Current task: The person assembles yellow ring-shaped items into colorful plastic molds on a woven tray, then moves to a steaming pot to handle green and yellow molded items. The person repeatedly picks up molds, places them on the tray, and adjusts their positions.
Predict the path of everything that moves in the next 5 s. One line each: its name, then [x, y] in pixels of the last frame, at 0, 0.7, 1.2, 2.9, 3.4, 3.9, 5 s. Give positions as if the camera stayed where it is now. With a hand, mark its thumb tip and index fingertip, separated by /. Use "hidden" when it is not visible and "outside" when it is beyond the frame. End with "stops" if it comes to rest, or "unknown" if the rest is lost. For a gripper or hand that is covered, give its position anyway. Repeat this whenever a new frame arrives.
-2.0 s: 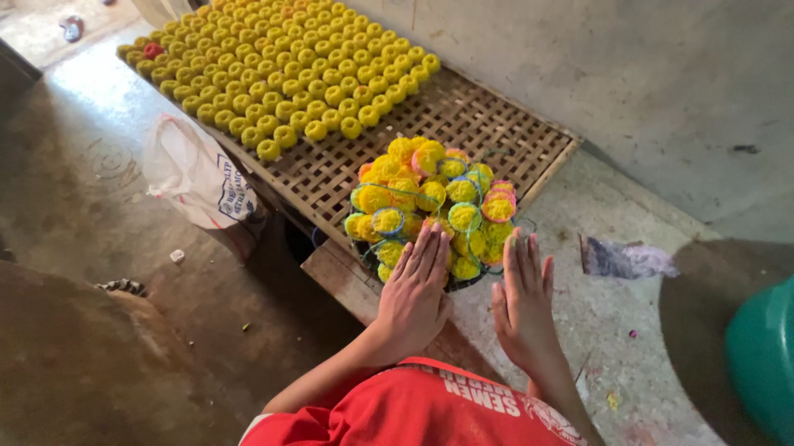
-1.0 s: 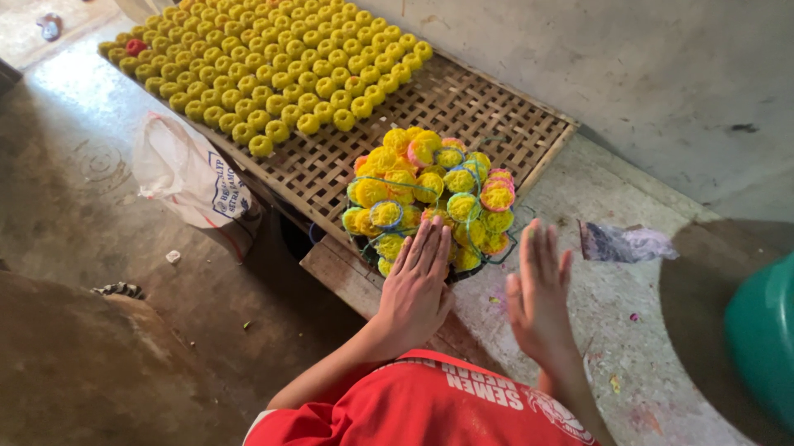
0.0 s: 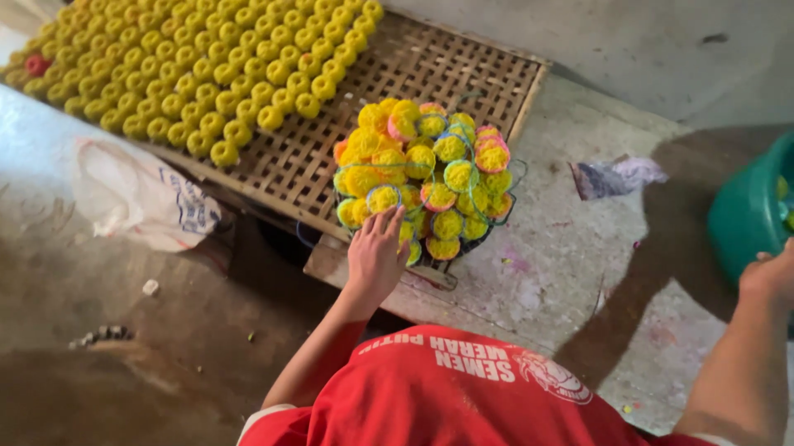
large teal plastic basin: [759, 217] [625, 199] [612, 205] stops
round woven steamer basket: [424, 196] [424, 196] [424, 196] [501, 82] [557, 193] [623, 326] [541, 298]
left hand: [404, 244]/[400, 206] [374, 211]/[379, 200] [284, 173]/[286, 162] [321, 150]/[340, 143] [362, 224]/[375, 179] [378, 207]/[392, 179] [324, 146]/[339, 115]
right hand: [745, 257]/[772, 255] [547, 272]/[553, 263] [471, 252]/[479, 249] [516, 141]/[541, 131] unknown

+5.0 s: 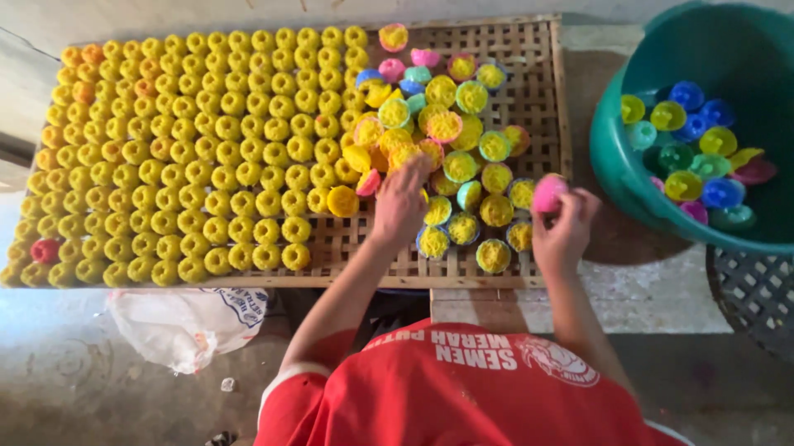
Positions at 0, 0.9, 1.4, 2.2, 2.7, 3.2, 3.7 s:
light pink plastic mold: [548, 193] [631, 139] stops
orange plastic mold: hidden [386, 205] [405, 193] [661, 120] stops
blue plastic mold: hidden hidden [558, 147] [696, 100] [696, 100] [696, 100] hidden
mint green plastic mold: [469, 195] [469, 195] [469, 195] [474, 182] [481, 177] [700, 130] [695, 150]
blue plastic mold: hidden hidden [515, 213] [512, 216] [545, 201] [736, 115] [707, 119]
left hand: [418, 199]/[428, 159] [383, 216]/[393, 195] [411, 203]/[413, 171] [473, 190]/[469, 168] [482, 194]/[483, 162] [445, 246]/[452, 216] [442, 237]/[443, 215]
right hand: [530, 213]/[556, 200] [517, 186]/[520, 183] [534, 165]/[570, 134] [524, 215]/[528, 207] [523, 204]/[556, 177] [638, 138]/[727, 110] [481, 207]/[486, 183]

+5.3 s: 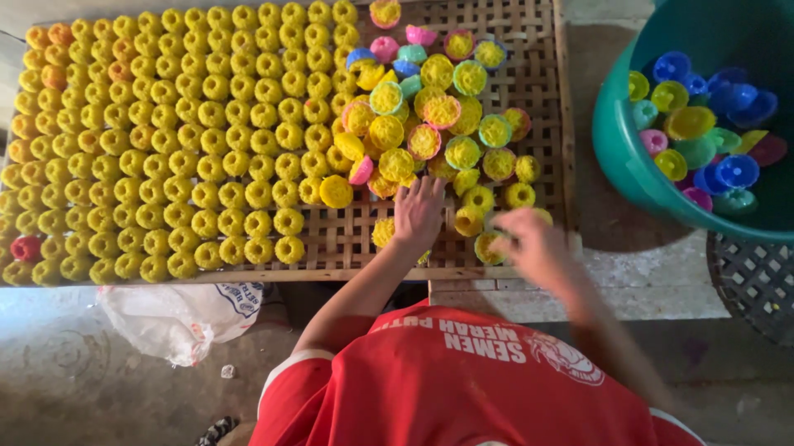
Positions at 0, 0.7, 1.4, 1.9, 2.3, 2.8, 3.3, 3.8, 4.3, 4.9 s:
mint green plastic mold: hidden [440, 212] [716, 110] [688, 104] [688, 104] hidden hidden hidden hidden hidden
mint green plastic mold: hidden [513, 229] [643, 118] [635, 124] [635, 124] hidden hidden hidden hidden hidden
yellow plastic mold: hidden hidden [412, 190] [403, 197] [381, 208] [666, 124] [728, 110] [728, 110] hidden hidden
mint green plastic mold: hidden hidden hidden [471, 166] [450, 222] [667, 150] [693, 160] [693, 160] hidden hidden
pink plastic mold: [361, 170] [361, 170] [361, 170] [361, 170] [361, 170] [365, 179] [368, 173] [377, 174] [693, 131] [714, 153]
yellow plastic mold: hidden hidden hidden hidden hidden hidden [412, 201] [436, 186] [692, 150] [690, 127]
left hand: [433, 210]/[441, 181] [442, 216]/[446, 193] [411, 185]/[400, 152] [404, 202]/[402, 176] [383, 218]/[376, 186] [378, 197]/[364, 164] [373, 180]/[360, 159] [375, 182]/[367, 159] [392, 208]/[397, 184] [382, 193]/[379, 177]
right hand: [494, 248]/[496, 226] [515, 233]/[507, 212] [618, 141]/[687, 100] [470, 176]/[472, 150] [453, 230]/[442, 204] [684, 143]/[682, 114] [404, 225]/[404, 192] [437, 187]/[426, 164] [703, 150]/[725, 109] [510, 172]/[515, 152]

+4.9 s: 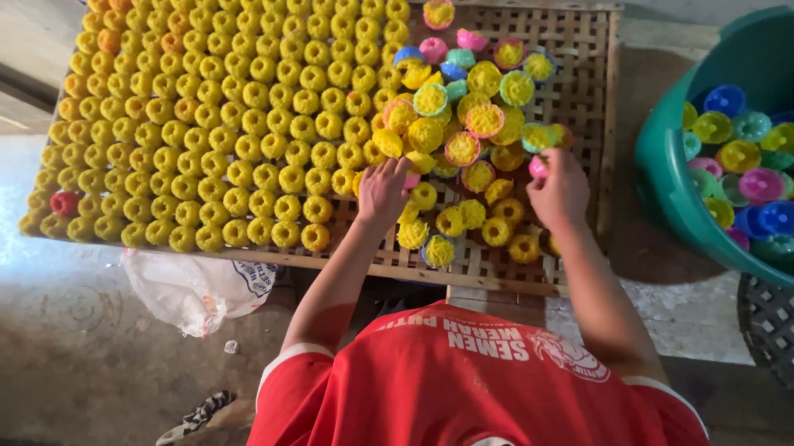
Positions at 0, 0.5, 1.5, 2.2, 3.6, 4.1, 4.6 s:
pink plastic mold: [408, 180] [398, 175] [780, 109] [768, 87] [768, 87] [768, 87] hidden
pink plastic mold: [540, 167] [522, 175] [756, 124] [747, 134] [747, 134] [747, 134] hidden
mint green plastic mold: [538, 138] [538, 138] [538, 138] [522, 138] hidden hidden hidden
yellow plastic mold: hidden hidden hidden [425, 116] outside stops
mint green plastic mold: hidden hidden hidden hidden [423, 122] [462, 110] [711, 37]
pink plastic mold: hidden hidden hidden hidden [486, 93] [516, 110] [717, 70]
left hand: [407, 181]/[407, 165] [394, 178]/[394, 156] [399, 169]/[405, 141] [436, 143]/[434, 119] [423, 126]/[426, 101] [460, 118]/[470, 83] [440, 53]/[452, 20]
right hand: [539, 176]/[547, 156] [514, 187]/[520, 168] [780, 66]/[776, 63] [529, 137]/[529, 116] [480, 100]/[484, 73] [515, 108]/[515, 87] [675, 46]/[708, 13]

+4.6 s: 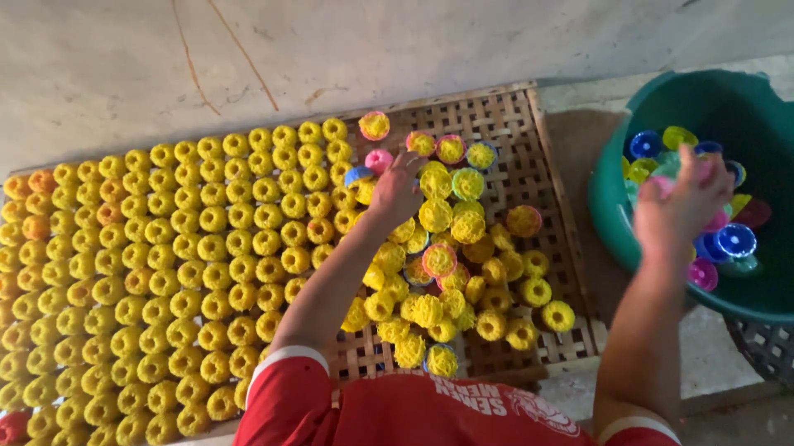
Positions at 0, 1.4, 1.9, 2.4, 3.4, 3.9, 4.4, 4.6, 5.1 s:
pink plastic mold: [676, 186] [705, 171] [705, 171] [705, 171] hidden hidden hidden hidden hidden
mint green plastic mold: hidden [467, 214] [451, 171] [451, 158] [482, 160] [533, 203] [716, 198] [716, 198] hidden
mint green plastic mold: hidden [504, 181] [499, 188] [567, 156] hidden hidden hidden hidden hidden
yellow plastic mold: hidden hidden hidden hidden [514, 212] [535, 209] [751, 294] stops
pink plastic mold: hidden hidden hidden hidden hidden hidden hidden [517, 220] [522, 237]
left hand: [419, 186]/[424, 157] [466, 221]/[463, 194] [454, 192]/[439, 151] [473, 171]/[465, 155] [491, 182]/[469, 163] [518, 231]/[509, 182] [440, 265]/[457, 239] [446, 257]/[450, 235] [457, 248]/[456, 228]
right hand: [640, 177]/[661, 151] [514, 174]/[510, 162] [505, 205]/[495, 171] [552, 176]/[577, 139] [497, 211]/[510, 175] [527, 204]/[531, 179] [524, 244]/[519, 217] [517, 228]/[525, 207] [526, 239]/[523, 222]

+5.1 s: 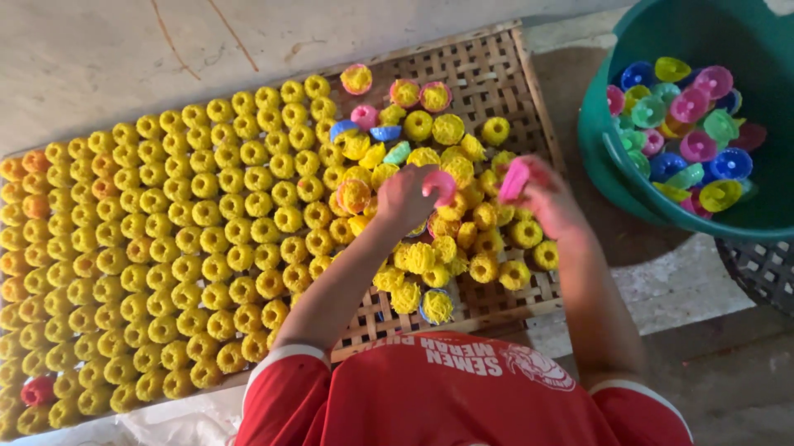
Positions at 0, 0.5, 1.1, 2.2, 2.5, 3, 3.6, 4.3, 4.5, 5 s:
pink plastic mold: [438, 187] [665, 116] [706, 110] [706, 110] [706, 110] [706, 110] [706, 110] hidden hidden hidden
pink plastic mold: [515, 180] [749, 115] [728, 171] [728, 171] [728, 171] [728, 171] [728, 171] hidden hidden hidden
yellow plastic mold: hidden hidden [508, 149] [687, 129] hidden hidden hidden hidden hidden hidden
yellow plastic mold: hidden hidden hidden hidden [424, 133] [428, 144] [455, 132] [663, 121] stops
yellow plastic mold: hidden hidden hidden hidden hidden [480, 142] [482, 134] [700, 159] stops
left hand: [447, 195]/[445, 173] [430, 183]/[435, 149] [412, 131]/[417, 118] [431, 171]/[436, 152] [427, 163]/[431, 137] [428, 145]/[428, 120] [459, 146]/[452, 107] [431, 182]/[445, 163] [437, 181]/[437, 154] [437, 162]/[436, 141]
right hand: [518, 181]/[515, 163] [640, 131]/[679, 79] [509, 151]/[511, 129] [610, 130]/[635, 101] [448, 176]/[460, 139] [484, 138]/[480, 122] [498, 135]/[491, 104] [470, 208]/[465, 176] [476, 186]/[482, 157] [474, 175]/[469, 163]

